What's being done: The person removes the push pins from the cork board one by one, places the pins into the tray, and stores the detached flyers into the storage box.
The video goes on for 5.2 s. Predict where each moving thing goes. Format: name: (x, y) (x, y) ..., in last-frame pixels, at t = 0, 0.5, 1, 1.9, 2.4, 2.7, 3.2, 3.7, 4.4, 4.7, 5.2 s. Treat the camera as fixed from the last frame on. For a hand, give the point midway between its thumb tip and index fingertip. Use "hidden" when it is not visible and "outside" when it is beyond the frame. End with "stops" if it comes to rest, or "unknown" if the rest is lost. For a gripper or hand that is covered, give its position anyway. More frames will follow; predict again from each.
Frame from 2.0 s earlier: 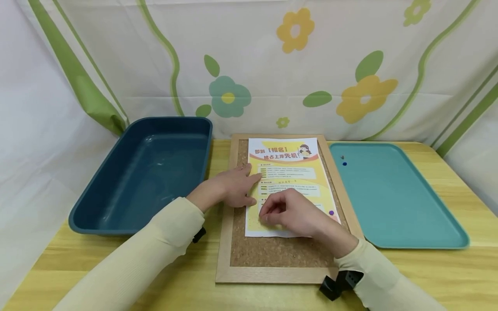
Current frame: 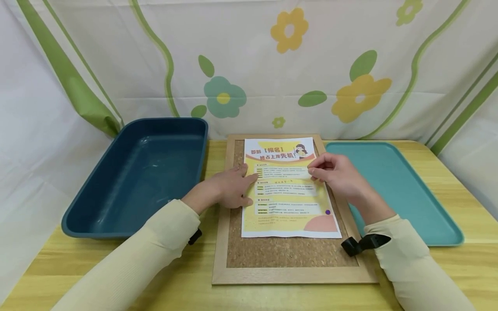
right hand: (310, 171) (319, 167) (335, 161) (347, 161) (347, 166) (346, 167) (346, 168) (346, 166) (344, 167) (339, 167) (331, 175)

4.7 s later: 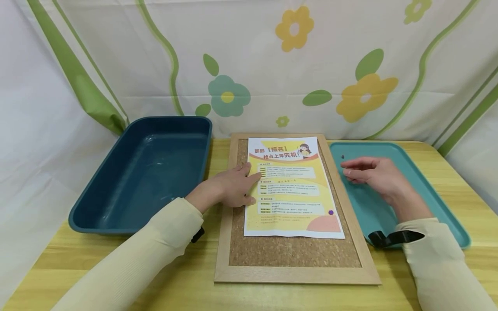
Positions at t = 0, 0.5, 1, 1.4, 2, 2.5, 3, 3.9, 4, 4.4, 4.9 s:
right hand: (343, 168) (335, 175) (332, 185) (331, 197) (332, 211) (332, 216) (334, 216) (336, 218) (336, 217) (335, 206) (335, 184)

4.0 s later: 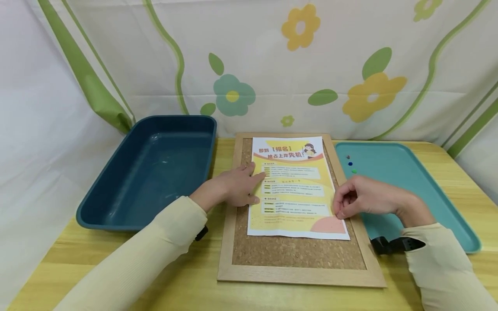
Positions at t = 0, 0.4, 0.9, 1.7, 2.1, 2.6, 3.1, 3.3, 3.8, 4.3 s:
right hand: (340, 219) (339, 207) (339, 185) (357, 163) (360, 161) (365, 165) (364, 169) stops

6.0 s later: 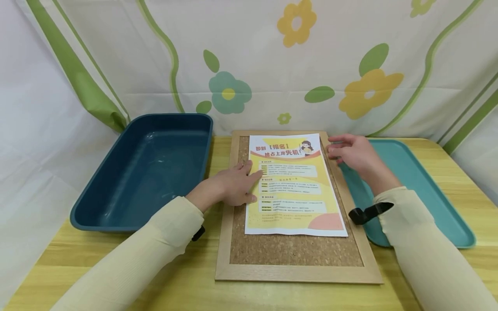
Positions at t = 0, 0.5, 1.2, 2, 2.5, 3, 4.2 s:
yellow printed flyer: (290, 181) (290, 180) (290, 180) (291, 177) (289, 177) (287, 176) (285, 172)
right hand: (329, 142) (321, 139) (321, 150) (322, 150) stops

